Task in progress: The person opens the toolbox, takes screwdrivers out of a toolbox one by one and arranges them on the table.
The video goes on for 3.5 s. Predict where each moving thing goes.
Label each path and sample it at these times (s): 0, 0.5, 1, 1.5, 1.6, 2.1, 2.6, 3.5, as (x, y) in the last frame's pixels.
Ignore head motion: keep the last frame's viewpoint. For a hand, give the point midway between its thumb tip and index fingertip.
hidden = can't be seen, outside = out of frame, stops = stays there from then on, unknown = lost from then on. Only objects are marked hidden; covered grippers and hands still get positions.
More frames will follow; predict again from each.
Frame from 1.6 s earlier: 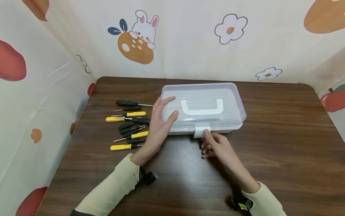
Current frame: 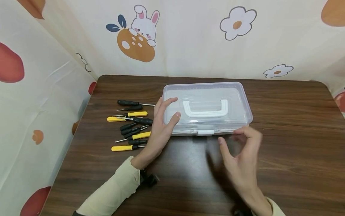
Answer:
clear plastic toolbox with white handle: (206, 109) (207, 109) (206, 108) (206, 109) (207, 109) (206, 110) (207, 109) (207, 91)

